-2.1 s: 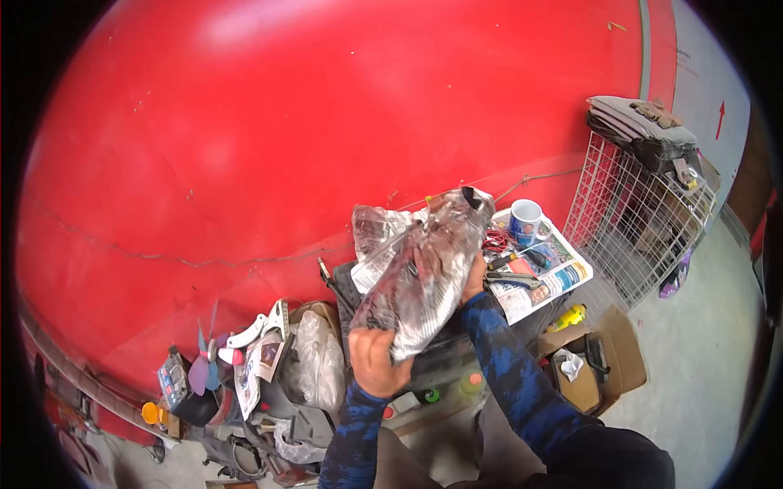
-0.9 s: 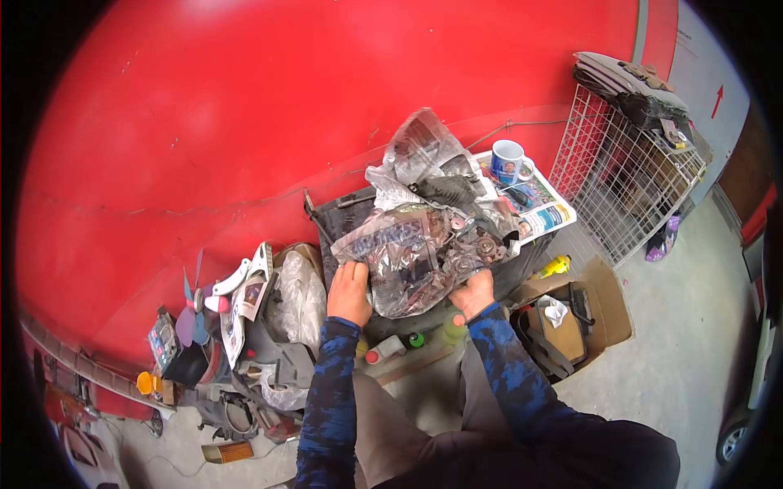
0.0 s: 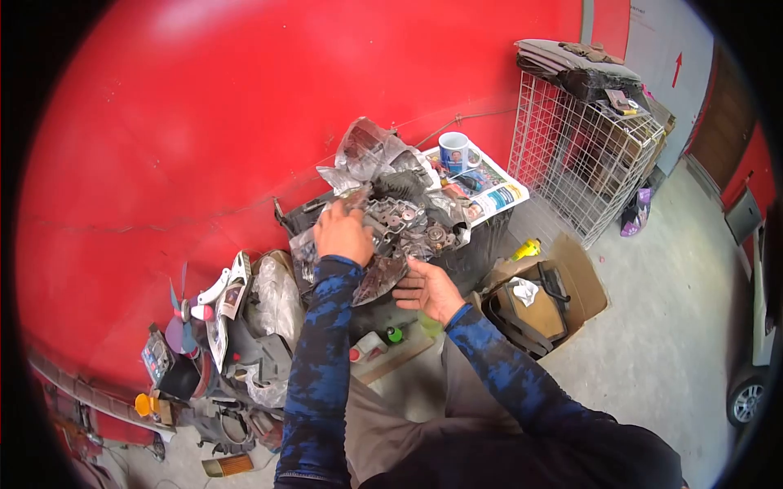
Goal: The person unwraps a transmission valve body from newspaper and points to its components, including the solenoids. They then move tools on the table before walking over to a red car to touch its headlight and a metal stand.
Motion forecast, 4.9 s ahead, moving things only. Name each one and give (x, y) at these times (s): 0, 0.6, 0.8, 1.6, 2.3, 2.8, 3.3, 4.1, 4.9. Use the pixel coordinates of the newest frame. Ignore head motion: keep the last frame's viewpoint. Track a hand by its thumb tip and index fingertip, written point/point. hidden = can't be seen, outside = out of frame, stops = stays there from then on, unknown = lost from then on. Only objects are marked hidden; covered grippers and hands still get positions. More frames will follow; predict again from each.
oil-stained newspaper wrapping: (377, 238) (334, 276) (352, 297) (376, 297) (353, 301) (363, 308) stops
grey cloth rag: (401, 186) (401, 186) (401, 186) (401, 186) (401, 186) (335, 224) (310, 234) (298, 237) (298, 237)
left hand: (366, 231)/(360, 213) (283, 334)/(276, 304) (313, 366)/(310, 340) (330, 258)/(328, 231) (262, 255)/(256, 259) (319, 251)/(314, 236) (278, 255)/(274, 256) (305, 273)/(309, 254) (328, 304)/(319, 286)
right hand: (412, 256)/(400, 272) (405, 286)/(406, 267) (423, 306)/(423, 298) (442, 285)/(440, 251) (447, 279)/(441, 242) (433, 220)/(426, 199) (417, 296)/(406, 276) (452, 343)/(444, 329) (448, 342)/(445, 327)

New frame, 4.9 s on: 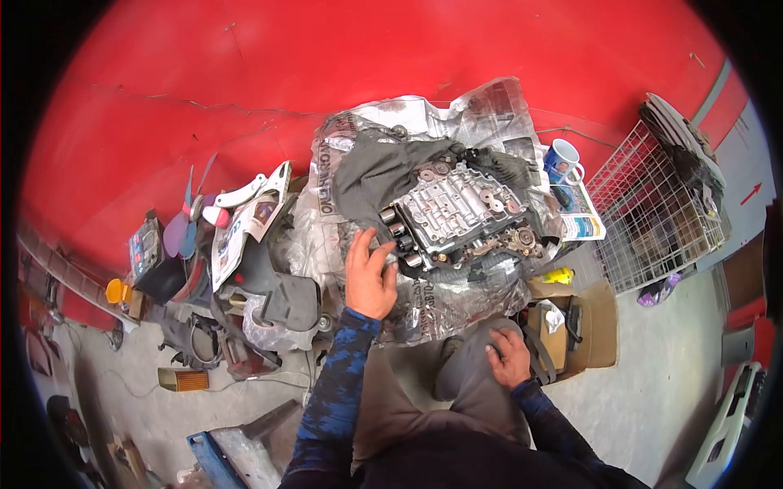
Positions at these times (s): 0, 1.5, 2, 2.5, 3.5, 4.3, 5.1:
oil-stained newspaper wrapping: (431, 289) (431, 289) (431, 289) (431, 289) (421, 276) (423, 285) (433, 276)
grey cloth rag: (371, 174) (371, 174) (371, 174) (371, 174) (386, 166) (396, 170) (387, 194)
left hand: (390, 266)/(390, 243) (389, 276)/(385, 259) (401, 281)/(398, 259) (385, 243)/(378, 217) (358, 200)/(348, 195) (369, 167)/(345, 159) (368, 198)/(357, 193)
right hand: (490, 349)/(492, 332) (491, 349)/(494, 333) (489, 349)/(492, 333) (489, 347)/(492, 331) (529, 246)/(529, 243) (525, 246)/(527, 242) (527, 205)/(530, 205)

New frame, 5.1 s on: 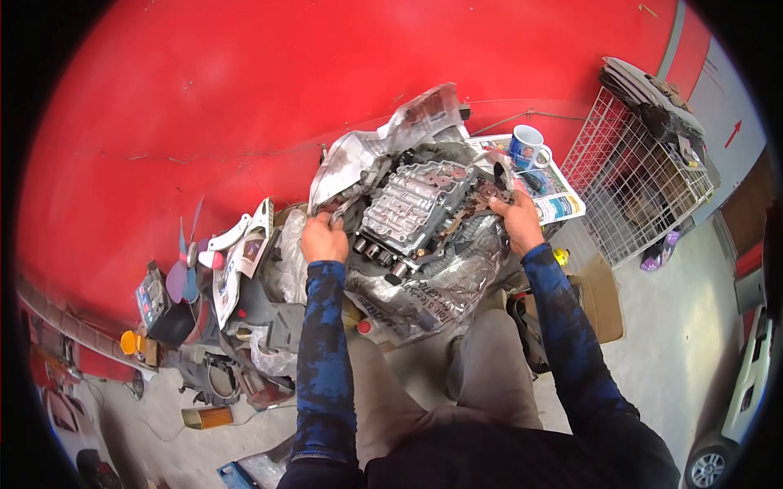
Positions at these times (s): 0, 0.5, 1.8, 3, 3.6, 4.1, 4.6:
oil-stained newspaper wrapping: (410, 284) (389, 276) (366, 259) (406, 304) (413, 299) (343, 245) (343, 245)
grey cloth rag: (357, 214) (348, 235) (342, 239) (357, 273) stops
left hand: (340, 221)/(330, 218) (316, 236)/(307, 239) (319, 239)/(310, 233) (337, 219)/(324, 202) (309, 289)/(294, 258) (336, 372)/(323, 357) (340, 361)/(332, 347)
right hand: (492, 198)/(496, 197) (466, 180)/(473, 178) (411, 260)/(409, 256) (487, 305)/(481, 301) (455, 316)/(456, 310) (385, 345)/(394, 342) (373, 352)/(371, 347)

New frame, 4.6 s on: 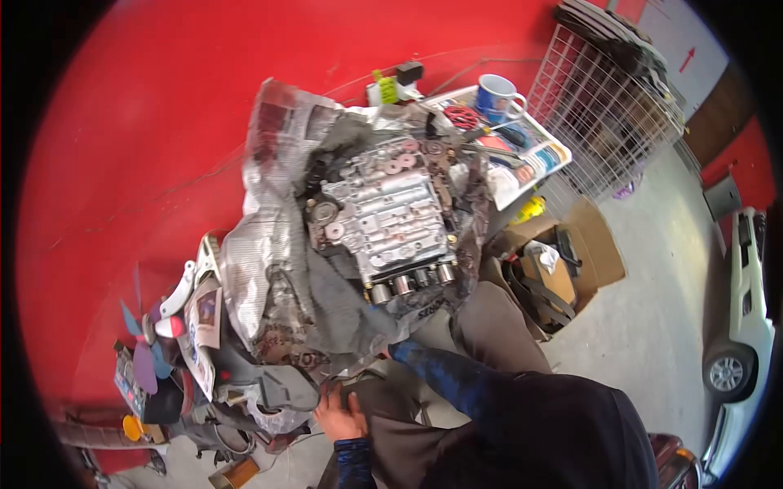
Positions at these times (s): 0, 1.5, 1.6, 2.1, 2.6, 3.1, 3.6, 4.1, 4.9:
thin black rod tool with metal tip: hidden (608, 175) (589, 149) (536, 134) (539, 147) stops
left hand: (353, 397)/(339, 385) (397, 421)/(387, 404) (393, 425)/(379, 410) (399, 408)/(384, 395) (403, 401)/(387, 386) (405, 403)/(390, 388) (404, 402)/(383, 390) (376, 394)/(356, 384) (258, 225)/(251, 223)
right hand: (375, 361)/(371, 355) (617, 228)/(607, 226) (604, 197)/(595, 199) (557, 156)/(548, 150) (555, 167)/(548, 156) (564, 159)/(565, 150) (515, 340)/(533, 296) (503, 331)/(522, 290) (496, 319)/(513, 289)

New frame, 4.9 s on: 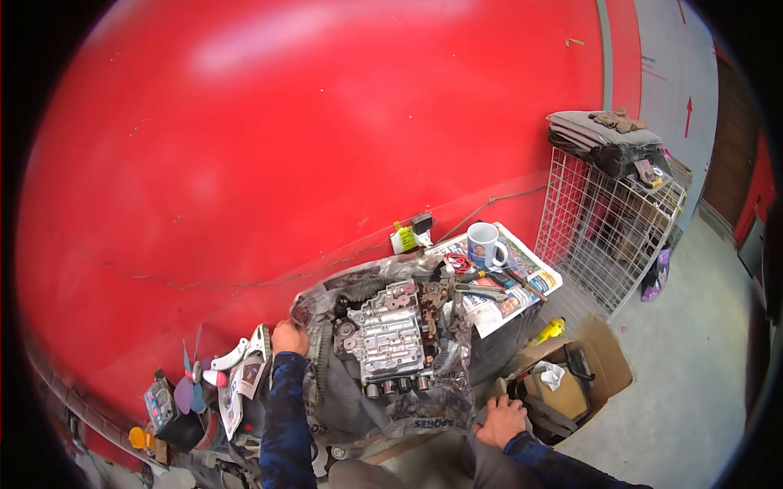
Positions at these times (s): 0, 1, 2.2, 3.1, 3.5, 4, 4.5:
oil-stained newspaper wrapping: (330, 348) (338, 358) (344, 364) (315, 366) stops
left hand: (300, 328)/(295, 325) (336, 284)/(332, 284) (307, 301)/(300, 307) outside/(428, 475) outside/(431, 484) outside outside/(428, 483)
right hand: (478, 426)/(497, 402) (471, 424)/(490, 397) (474, 420)/(493, 396) (476, 457)/(475, 438) outside outside outside/(439, 465)

